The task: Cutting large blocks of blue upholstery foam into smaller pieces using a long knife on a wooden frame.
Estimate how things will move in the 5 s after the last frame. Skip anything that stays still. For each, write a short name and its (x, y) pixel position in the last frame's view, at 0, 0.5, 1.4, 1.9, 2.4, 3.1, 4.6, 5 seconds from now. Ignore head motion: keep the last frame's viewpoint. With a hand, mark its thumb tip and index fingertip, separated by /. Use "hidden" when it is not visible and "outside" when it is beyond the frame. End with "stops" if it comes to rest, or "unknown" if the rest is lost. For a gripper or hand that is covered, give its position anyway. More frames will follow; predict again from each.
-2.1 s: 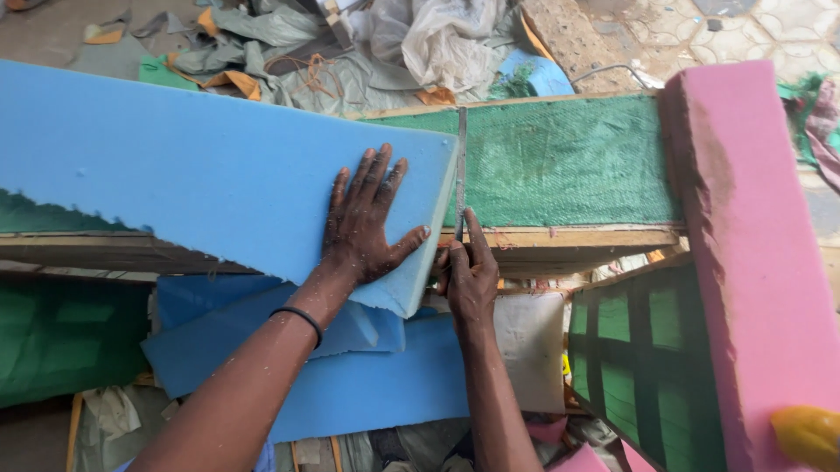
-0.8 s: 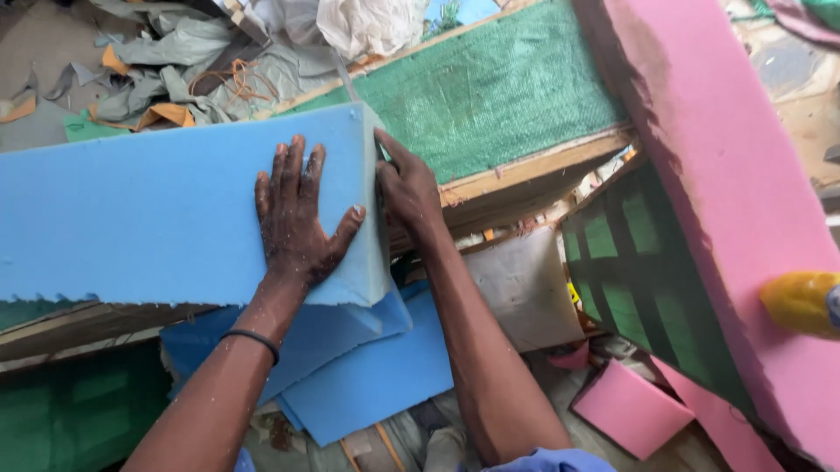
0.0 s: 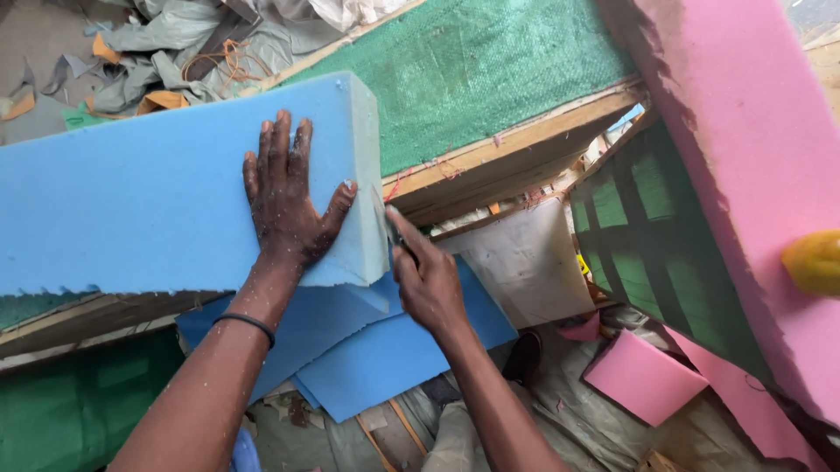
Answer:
large blue foam block: (171, 199) (173, 202) (142, 233) outside outside outside outside outside
long thin knife: (390, 229) (385, 281) (449, 381) (418, 420) outside outside (331, 463) outside
left hand: (356, 182)/(307, 120) (352, 179)/(306, 121) (362, 266)/(308, 173) (21, 333)/outside unknown
right hand: (399, 253)/(384, 208) (392, 295)/(382, 253) (473, 448)/(474, 406) outside outside outside outside outside

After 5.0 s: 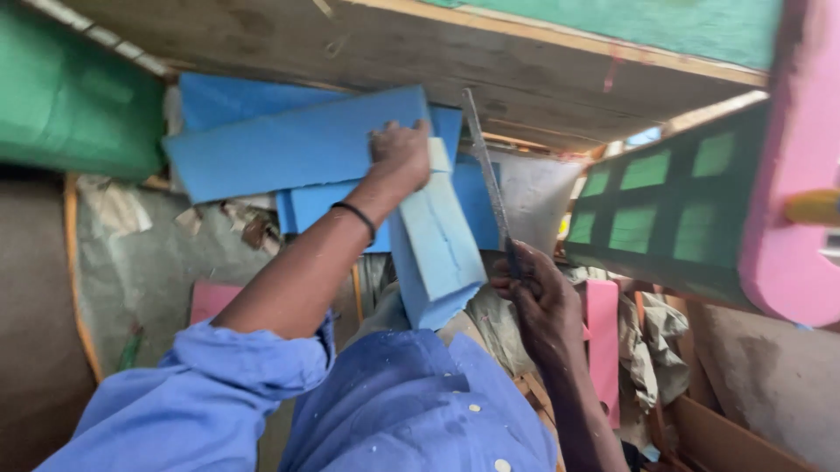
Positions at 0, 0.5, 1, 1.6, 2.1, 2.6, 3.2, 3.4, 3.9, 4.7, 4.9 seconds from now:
large blue foam block: (434, 239) (422, 215) (419, 216) (425, 207) (425, 211) (425, 225) (415, 220) (423, 220) (425, 215) (410, 214) (411, 215)
long thin knife: (491, 181) (438, 207) (425, 174) (416, 197) (425, 228) (433, 236) (415, 218) (424, 225) (434, 219) (418, 246) (412, 254)
left hand: (426, 154)/(428, 139) (414, 129)/(413, 118) (409, 128)/(408, 121) (392, 138)/(393, 130) (421, 157)/(423, 133) (423, 187)/(409, 166) (410, 191)/(430, 149) (417, 186)/(438, 141) (418, 167)/(398, 148) (403, 172)/(400, 151) (397, 171)/(408, 162)
right hand: (514, 283)/(513, 244) (466, 291)/(465, 244) (445, 219)/(437, 187) (418, 247)/(416, 210) (434, 277)/(427, 238) (449, 289)/(446, 255) (428, 270)/(425, 238) (431, 279)/(430, 249) (449, 262)/(438, 238) (442, 312)/(425, 269) (431, 328)/(417, 276)

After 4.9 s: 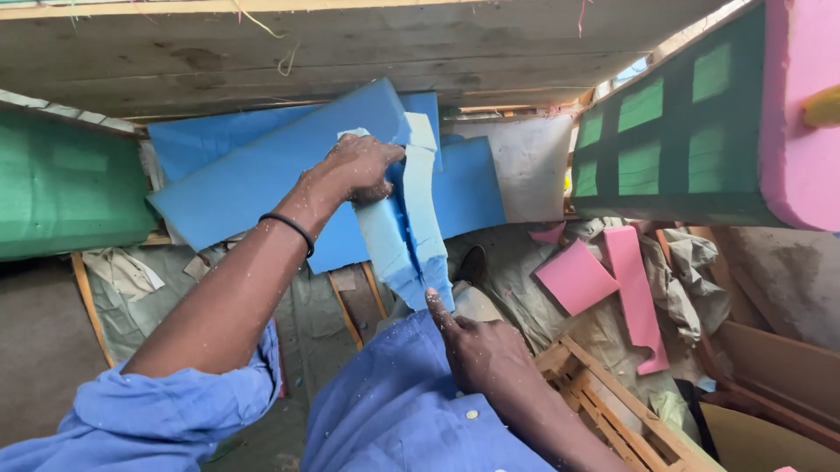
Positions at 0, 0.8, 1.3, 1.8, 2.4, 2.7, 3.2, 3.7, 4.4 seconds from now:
large blue foam block: (408, 226) (425, 218) (425, 217) (415, 205) (415, 204) (416, 204) (420, 200) (419, 208) (434, 204)
long thin knife: (419, 269) (431, 243) (437, 270) (424, 248) (422, 232) (426, 245) (429, 236) (433, 263) (436, 231)
left hand: (382, 185)/(390, 172) (384, 181)/(427, 151) (394, 161)/(413, 157) (391, 178)/(379, 159) (393, 172)/(406, 162) (386, 164)/(426, 148) (386, 163)/(431, 148) (410, 169)/(414, 174) (419, 188)/(442, 171)
right hand: (457, 341)/(429, 290) (444, 293)/(433, 259) (452, 319)/(444, 280) (445, 293)/(430, 264) (432, 276)/(428, 256) (440, 290)/(428, 249) (436, 270)/(436, 261) (449, 319)/(437, 279) (448, 265)/(441, 258)

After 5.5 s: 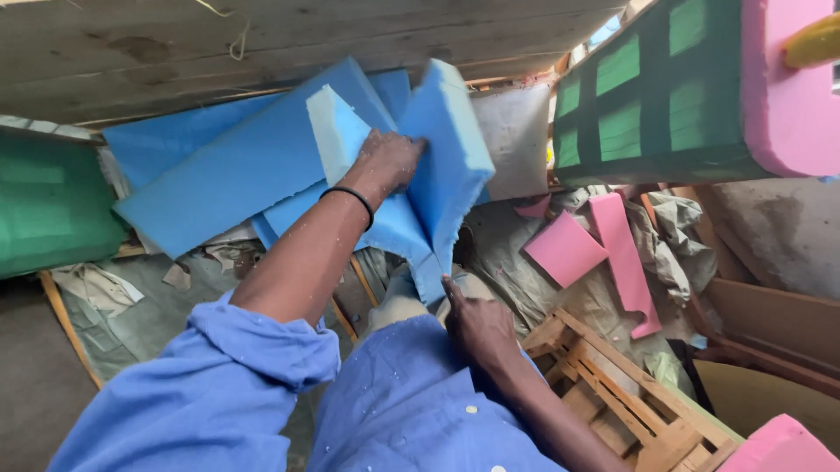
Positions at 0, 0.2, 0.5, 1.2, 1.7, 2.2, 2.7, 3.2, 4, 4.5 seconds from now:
large blue foam block: (413, 203) (413, 202) (410, 201) (421, 222) (420, 219) (428, 198) (405, 190) (443, 189) (440, 200) (440, 187)
long thin knife: (437, 262) (435, 265) (422, 232) (440, 272) (435, 267) (427, 238) (421, 228) (438, 211) (449, 251) (449, 243)
left hand: (404, 160)/(420, 149) (405, 162)/(397, 163) (431, 153)/(386, 159) (457, 164)/(407, 171) (455, 157)/(408, 170) (413, 175)/(399, 153) (415, 163)/(408, 159) (464, 162)/(430, 158) (482, 154)/(427, 162) (477, 145)/(446, 147)
right hand: (462, 320)/(448, 285) (465, 321)/(450, 284) (435, 262)/(430, 254) (456, 312)/(443, 277) (451, 314)/(441, 282) (446, 270)/(430, 240) (441, 261)/(423, 237) (457, 235)/(443, 218) (471, 295)/(458, 267) (465, 294)/(455, 255)

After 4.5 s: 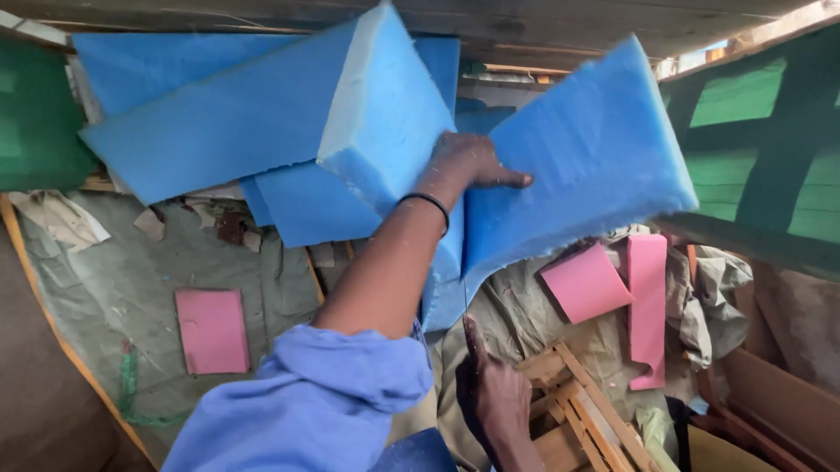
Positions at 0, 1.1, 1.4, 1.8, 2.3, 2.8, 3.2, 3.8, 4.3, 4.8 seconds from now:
large blue foam block: (470, 223) (484, 214) (467, 224) (459, 234) (454, 230) (455, 241) (460, 251) (469, 241) (465, 253) (470, 259)
long thin knife: (466, 299) (471, 249) (455, 293) (448, 274) (445, 301) (447, 285) (449, 286) (459, 292) stops
left hand: (534, 184)/(488, 169) (536, 186)/(481, 175) (525, 194)/(464, 166) (519, 198)/(453, 162) (478, 194)/(467, 191) (502, 204)/(456, 190) (512, 214)/(460, 193) (504, 205)/(478, 214) (502, 231)/(466, 214) (511, 234)/(464, 227)
right hand: (472, 371)/(470, 316) (471, 296)/(473, 274) (455, 348)/(458, 301) (450, 330)/(448, 286) (444, 359)/(449, 315) (438, 346)/(444, 304) (449, 349)/(450, 303) (459, 341)/(458, 300) (463, 344)/(466, 338) (459, 346)/(459, 308)

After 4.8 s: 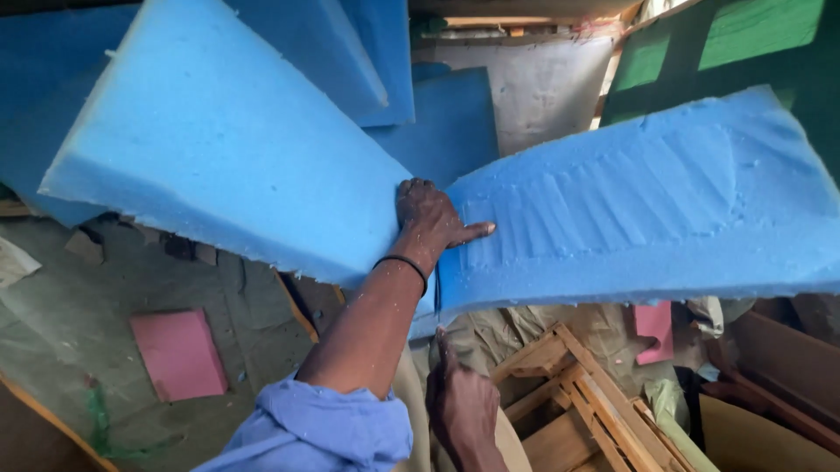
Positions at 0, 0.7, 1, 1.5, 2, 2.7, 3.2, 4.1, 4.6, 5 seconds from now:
large blue foam block: (449, 262) (439, 251) (433, 239) (435, 231) (431, 226) (431, 224) (431, 237) (435, 247) stops
long thin knife: (437, 304) (430, 277) (432, 288) (440, 272) (427, 251) (427, 247) (432, 286) (427, 268) (426, 282) (429, 268)
left hand: (496, 229)/(439, 223) (489, 211)/(429, 210) (473, 184)/(430, 205) (443, 182)/(428, 180) (472, 182)/(416, 169) (471, 185)/(413, 177) (437, 197)/(432, 199) (469, 206)/(427, 215) (475, 206)/(428, 223) (440, 221)/(432, 209)
right hand: (443, 371)/(441, 323) (437, 319)/(435, 285) (442, 334)/(437, 309) (457, 309)/(453, 314) (442, 290)/(434, 272) (435, 287)/(433, 269) (442, 328)/(440, 294) (433, 301)/(433, 295) (431, 328)/(430, 294) (435, 307)/(431, 288)

